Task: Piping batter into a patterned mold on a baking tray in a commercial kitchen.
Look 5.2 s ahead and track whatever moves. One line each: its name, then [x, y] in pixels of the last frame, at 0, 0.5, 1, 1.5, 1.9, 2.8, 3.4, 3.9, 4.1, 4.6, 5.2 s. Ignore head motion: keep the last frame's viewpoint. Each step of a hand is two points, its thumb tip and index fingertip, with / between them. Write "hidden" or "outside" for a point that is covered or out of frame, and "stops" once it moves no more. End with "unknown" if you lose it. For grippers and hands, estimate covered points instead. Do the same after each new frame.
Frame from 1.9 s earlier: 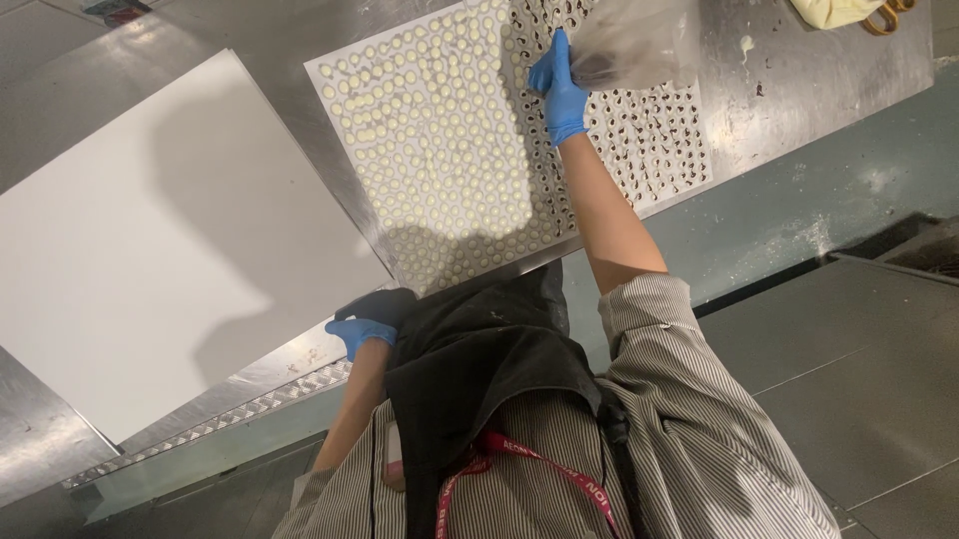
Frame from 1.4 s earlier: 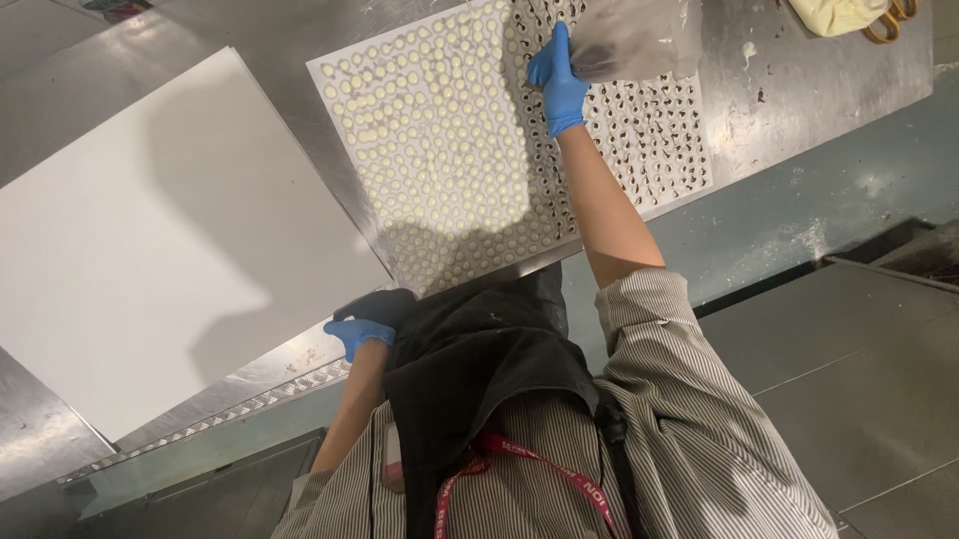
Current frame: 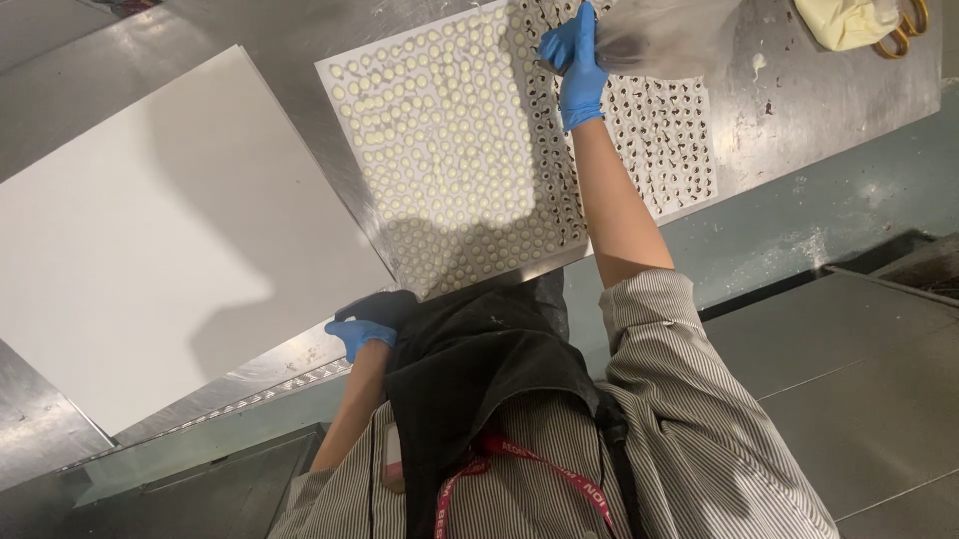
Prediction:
clear piping bag with dark chocolate filling: [653, 39] [635, 31] [633, 34] [632, 34] [630, 35] [626, 17] [648, 9] [625, 10] [623, 9] [629, 0] [646, 2]
left hand: [328, 320]/[350, 289] [327, 324]/[356, 292] [327, 324]/[352, 296] [325, 319]/[362, 288] [328, 323]/[352, 283] [330, 330]/[354, 301] [327, 329]/[351, 306] [329, 332]/[354, 302] [327, 335]/[355, 304] [326, 338]/[352, 315] [327, 336]/[355, 317]
right hand: [583, 15]/[564, 47] [570, 15]/[549, 22] [570, 18]/[551, 29] [569, 16]/[553, 45] [567, 18]/[549, 25] [556, 3]/[540, 18] outside/[558, 22] outside/[549, 21] outside/[546, 18] outside outside/[558, 7]

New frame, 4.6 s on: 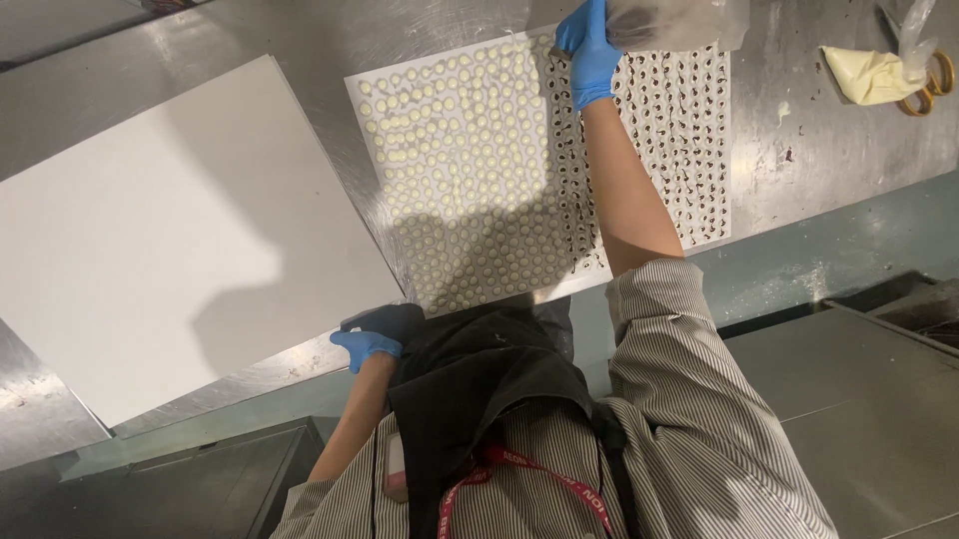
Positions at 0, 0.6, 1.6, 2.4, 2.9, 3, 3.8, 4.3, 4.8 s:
clear piping bag with dark chocolate filling: [662, 24] [680, 28] [667, 17] [660, 22] [642, 30] [643, 30] [651, 38] [668, 42] [654, 45]
right hand: [599, 5]/[591, 11] outside/[593, 25] outside/[581, 12] outside/[570, 24] [575, 10]/[561, 31] [574, 10]/[560, 34] [582, 22]/[569, 51] [594, 23]/[576, 55] [583, 33]/[570, 57]

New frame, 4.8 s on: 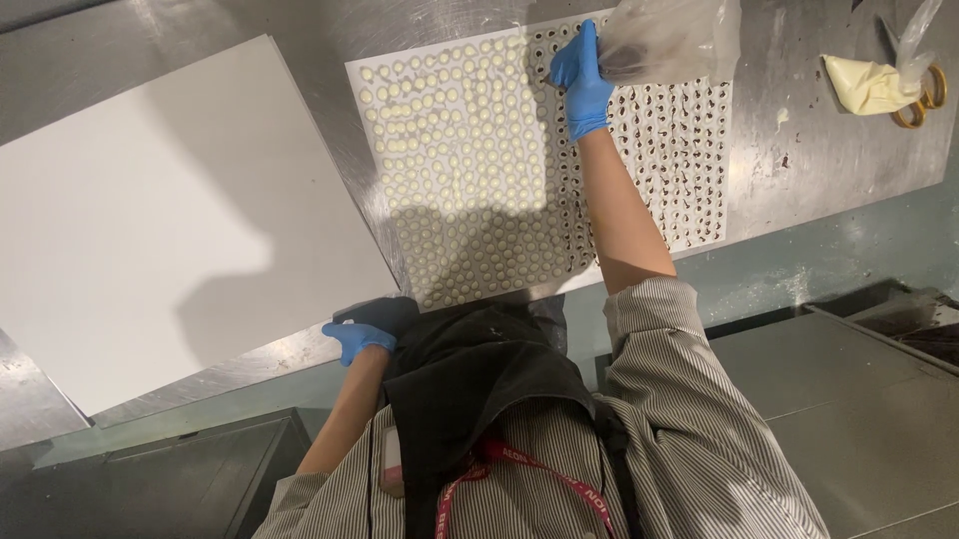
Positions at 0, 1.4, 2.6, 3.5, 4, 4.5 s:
clear piping bag with dark chocolate filling: [656, 45] [662, 63] [661, 70] [667, 79] [674, 80] [655, 83]
left hand: [322, 322]/[351, 312] [317, 320]/[348, 318] [328, 314]/[353, 305] [327, 311]/[355, 297] [322, 306]/[352, 305] [321, 312]/[347, 288]
right hand: [586, 31]/[572, 55] [594, 51]/[577, 83] [587, 67]/[574, 96] [595, 76]/[585, 107] [600, 76]/[587, 101] [584, 85]/[573, 113]

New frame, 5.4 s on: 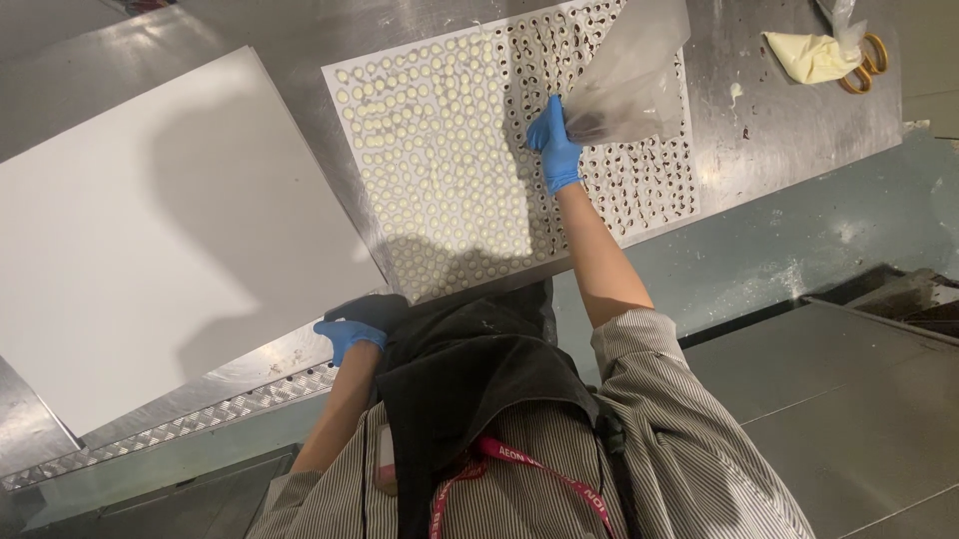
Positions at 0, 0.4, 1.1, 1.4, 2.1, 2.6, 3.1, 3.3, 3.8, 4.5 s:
clear piping bag with dark chocolate filling: [620, 94] [630, 95] [616, 100] [633, 108] [614, 109] [621, 117] [622, 120] [632, 126] [620, 124] [617, 135]
right hand: [554, 99]/[549, 130] [559, 97]/[549, 129] [552, 110]/[545, 141] [560, 112]/[551, 142] [551, 119]/[543, 147] [554, 126]/[548, 155] [557, 124]/[548, 155] [565, 130]/[552, 162] [557, 132]/[551, 166] [555, 148]/[552, 180]

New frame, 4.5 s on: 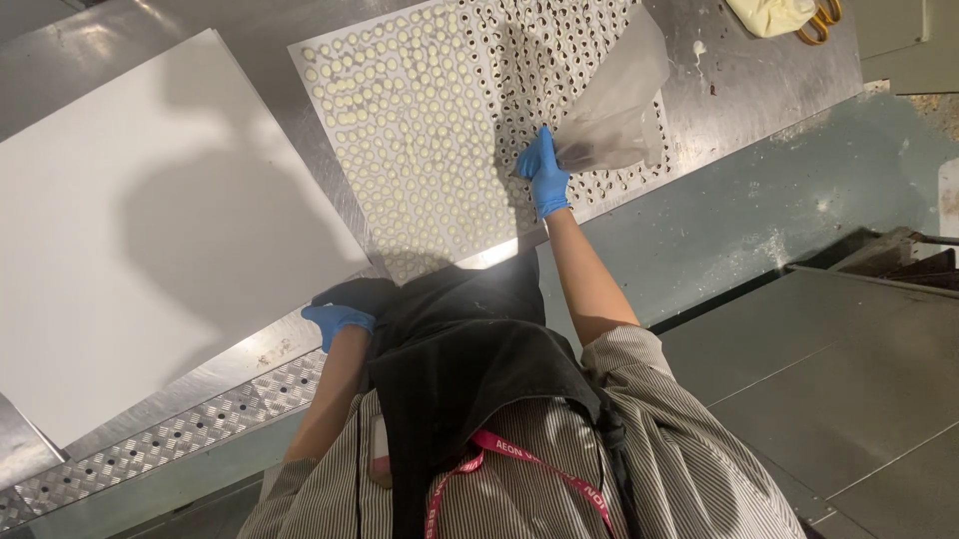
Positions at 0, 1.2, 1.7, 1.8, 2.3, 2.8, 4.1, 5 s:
clear piping bag with dark chocolate filling: [605, 117] [606, 123] [603, 133] [606, 136] [625, 149] [616, 155] [622, 179] [617, 183]
right hand: [543, 132]/[541, 164] [540, 135]/[535, 165] [543, 148]/[538, 178] [546, 149]/[540, 179] [559, 154]/[551, 185] [554, 162]/[546, 190] [555, 181]/[551, 210] [553, 186]/[545, 216]

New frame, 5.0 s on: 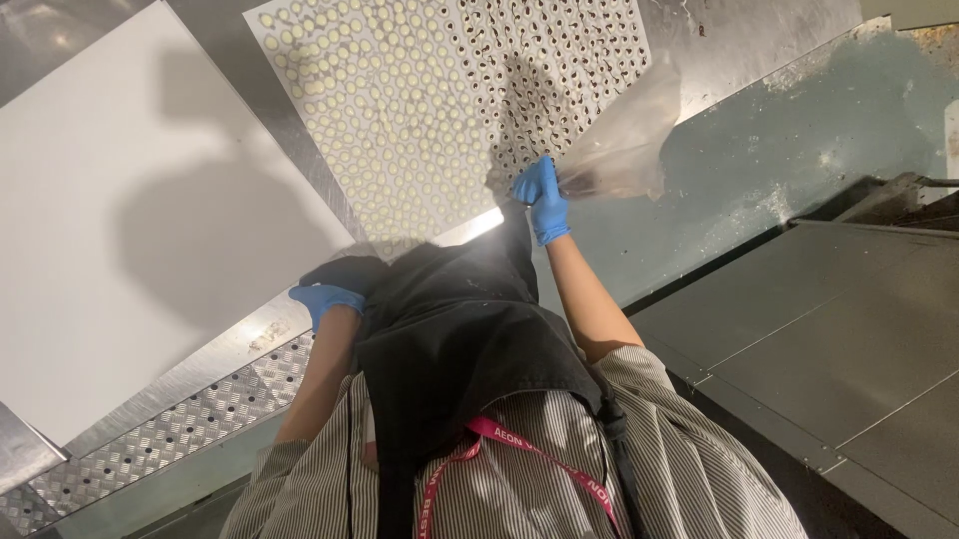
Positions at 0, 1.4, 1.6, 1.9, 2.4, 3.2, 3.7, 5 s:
clear piping bag with dark chocolate filling: [614, 153] [608, 150] [630, 150] [603, 130] [619, 134] [593, 103] [586, 88] [581, 72]
right hand: [547, 158]/[540, 191] [541, 149]/[536, 178] [552, 142]/[537, 173] [538, 134]/[533, 166] [546, 125]/[528, 151] [524, 113]/[519, 141] [517, 104]/[510, 129] [512, 86]/[507, 118]

